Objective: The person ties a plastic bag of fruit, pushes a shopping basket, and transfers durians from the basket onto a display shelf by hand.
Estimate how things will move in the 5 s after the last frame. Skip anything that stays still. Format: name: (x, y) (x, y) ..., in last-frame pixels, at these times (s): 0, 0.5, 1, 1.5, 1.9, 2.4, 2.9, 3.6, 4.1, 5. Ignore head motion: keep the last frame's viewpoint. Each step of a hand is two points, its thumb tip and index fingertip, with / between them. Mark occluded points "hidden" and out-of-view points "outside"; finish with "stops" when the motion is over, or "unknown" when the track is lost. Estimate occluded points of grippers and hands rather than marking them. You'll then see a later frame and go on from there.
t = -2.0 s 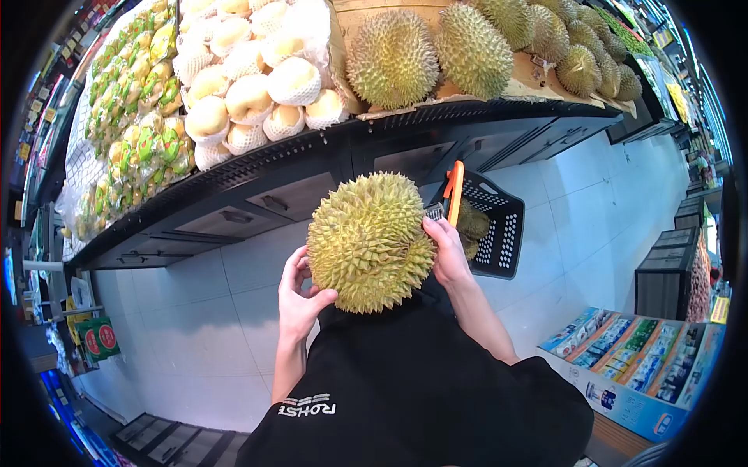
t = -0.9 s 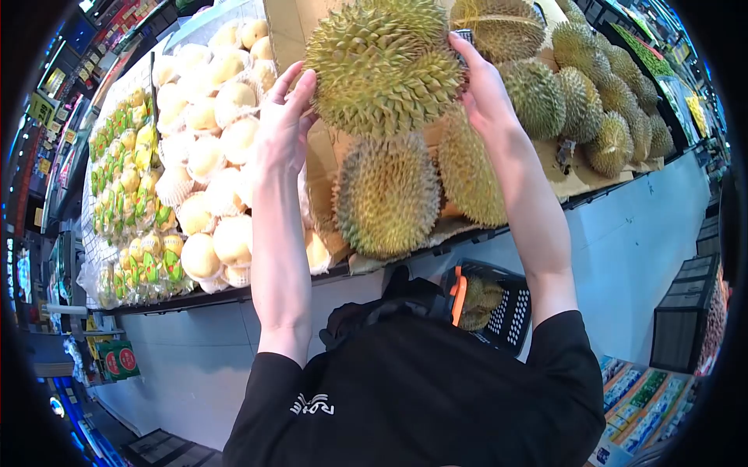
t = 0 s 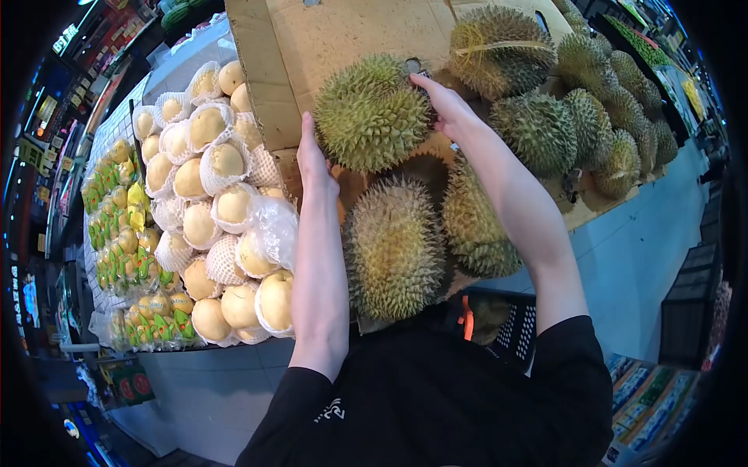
black shopping basket with orange handle: (500, 327) (500, 327) (500, 327) (500, 327) (500, 327) (500, 327) (500, 327) (495, 333) (495, 333) (534, 327)
round green durian with tagged stem: hidden hidden hidden hidden hidden hidden hidden (481, 339) (497, 341) (555, 341)
left hand: (305, 115)/(320, 118) (305, 124)/(327, 124) (304, 128)/(321, 131) (347, 123)/(311, 119) (345, 122)/(312, 117) (335, 139)/(309, 124) (385, 335)/(411, 308) (391, 377)/(395, 364) (436, 377)/(441, 365) (530, 348)/(535, 334)
right hand: (412, 79)/(414, 89) (410, 85)/(408, 103) (411, 95)/(416, 111) (407, 98)/(416, 104) (410, 99)/(422, 114) (453, 108)/(459, 92) (492, 326)/(501, 318) (455, 363)/(462, 362) (465, 365)/(468, 363) (517, 366)/(520, 362)

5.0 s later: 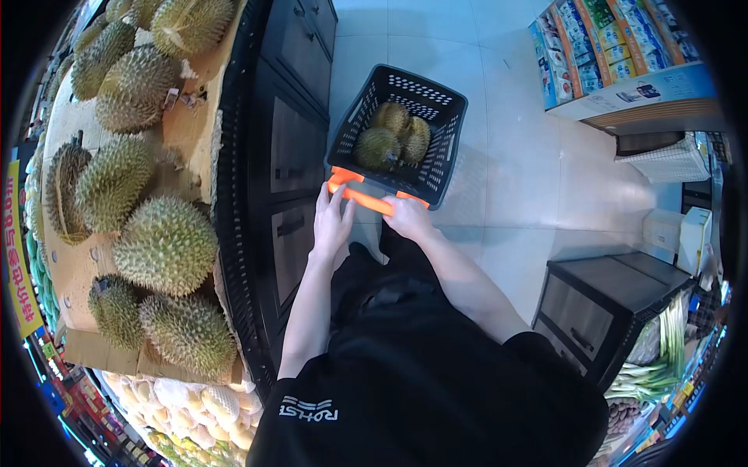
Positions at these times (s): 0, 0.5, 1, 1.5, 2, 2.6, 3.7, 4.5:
black shopping basket with orange handle: (397, 135) (405, 106) (406, 75) (403, 71) (408, 59) (415, 45) (417, 39) (410, 27)
round green durian with tagged stem: (378, 149) (382, 113) (377, 79) (368, 70) (378, 57) (405, 40) (415, 30) (399, 12)
left hand: (352, 202)/(341, 186) (369, 155)/(360, 144) (385, 118)/(376, 113) (388, 109)/(379, 103) (395, 90)/(387, 88) (398, 63)/(392, 70) (390, 55)/(390, 60) (397, 39)/(396, 43)
right hand: (386, 213)/(386, 204) (404, 175)/(402, 165) (425, 137)/(424, 136) (428, 125)/(428, 126) (436, 106)/(432, 106) (440, 84)/(434, 81) (440, 70)/(434, 67) (438, 51)/(435, 51)

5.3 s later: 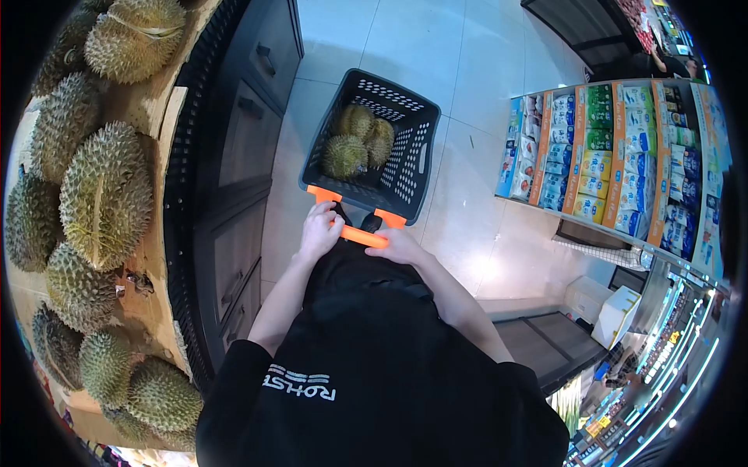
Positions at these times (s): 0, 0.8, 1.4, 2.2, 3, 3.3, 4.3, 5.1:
black shopping basket with orange handle: (372, 148) (376, 145) (384, 113) stops
round green durian with tagged stem: (345, 158) (358, 142) (349, 141) (346, 159) (345, 158) (345, 160) (354, 160) (445, 126)
left hand: (337, 218)/(336, 218) (336, 203)/(328, 203) (338, 147)/(329, 158) (325, 150)/(322, 161) (324, 152)/(322, 162) (324, 155)/(321, 162) (332, 154)/(328, 163) (413, 176)/(381, 163)
right hand: (368, 253)/(375, 246) (388, 227)/(379, 224) (385, 145)/(387, 154) (365, 148)/(364, 158) (365, 150)/(361, 156) (365, 151)/(361, 157) (376, 154)/(370, 160) (501, 109)/(478, 93)

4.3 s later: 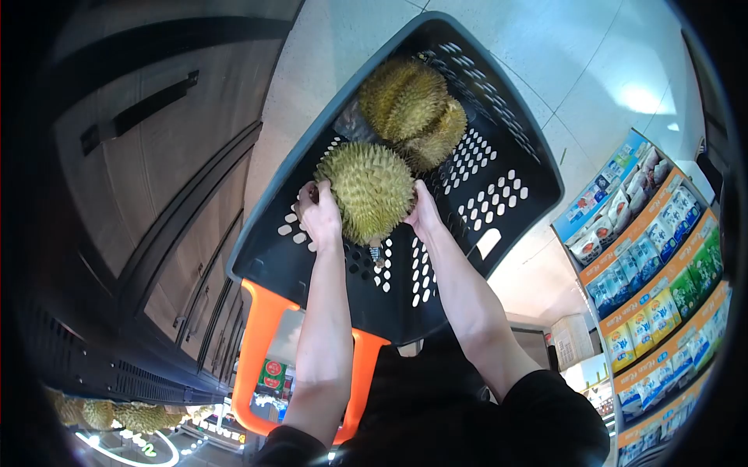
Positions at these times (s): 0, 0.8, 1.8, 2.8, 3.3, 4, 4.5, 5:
round green durian with tagged stem: (365, 191) hidden outside outside outside outside outside outside
left hand: (321, 181)/(314, 185) outside outside outside outside outside outside outside

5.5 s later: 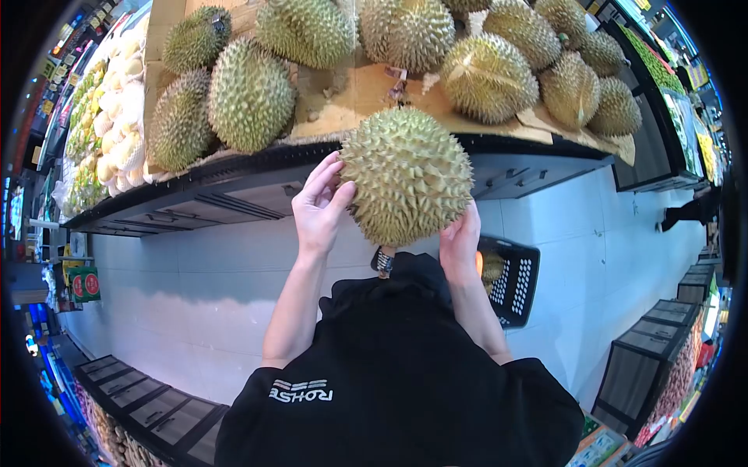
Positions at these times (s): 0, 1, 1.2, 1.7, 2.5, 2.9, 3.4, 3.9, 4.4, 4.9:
round green durian with tagged stem: (404, 176) (368, 102) (367, 102) (367, 105) (363, 103) (363, 103) (371, 107) stops
left hand: (351, 186)/(340, 159) (313, 91)/(321, 89) (313, 91)/(321, 89) (309, 95)/(321, 94) (339, 117)/(309, 104) (343, 119)/(310, 101) (332, 114)/(309, 89) (326, 96)/(320, 84) (321, 96)/(315, 86) (313, 113)/(320, 112)
right hand: (465, 200)/(455, 186) (410, 106)/(415, 105) (409, 105)/(412, 102) (414, 108)/(416, 107) (408, 71)/(395, 77) (406, 71)/(395, 78) (425, 83)/(413, 84) (426, 89)/(419, 90) (422, 89)/(418, 91) (429, 93)/(414, 95)

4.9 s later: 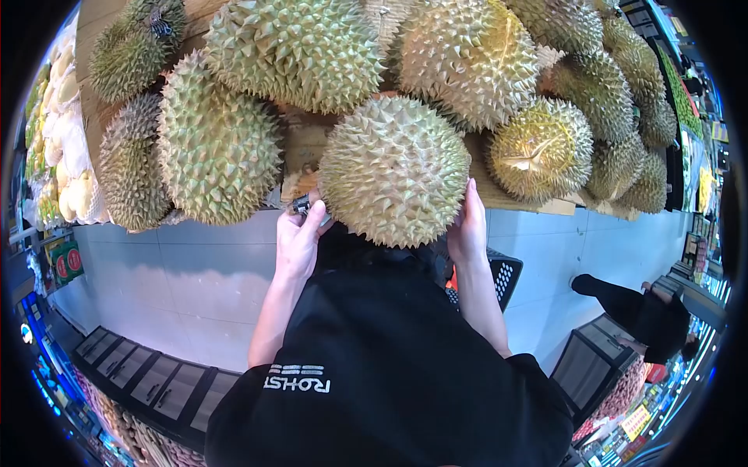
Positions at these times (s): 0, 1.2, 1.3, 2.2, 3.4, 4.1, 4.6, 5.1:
black shopping basket with orange handle: (496, 280) (496, 280) (496, 280) (496, 280) (496, 280) (475, 307) (483, 312) (495, 320)
left hand: (317, 202)/(324, 188) (349, 226)/(336, 196) (351, 225)/(339, 197) (343, 222)/(335, 196) (349, 292)/(339, 269) (315, 307)/(309, 289) (355, 303)/(351, 285) (479, 330)/(486, 315)
right hand: (474, 181)/(452, 167) (422, 234)/(466, 180) (421, 237)/(463, 179) (423, 233)/(461, 180) (432, 267)/(443, 247) (448, 333)/(455, 332) (448, 335)/(451, 337) (458, 338)/(458, 341)

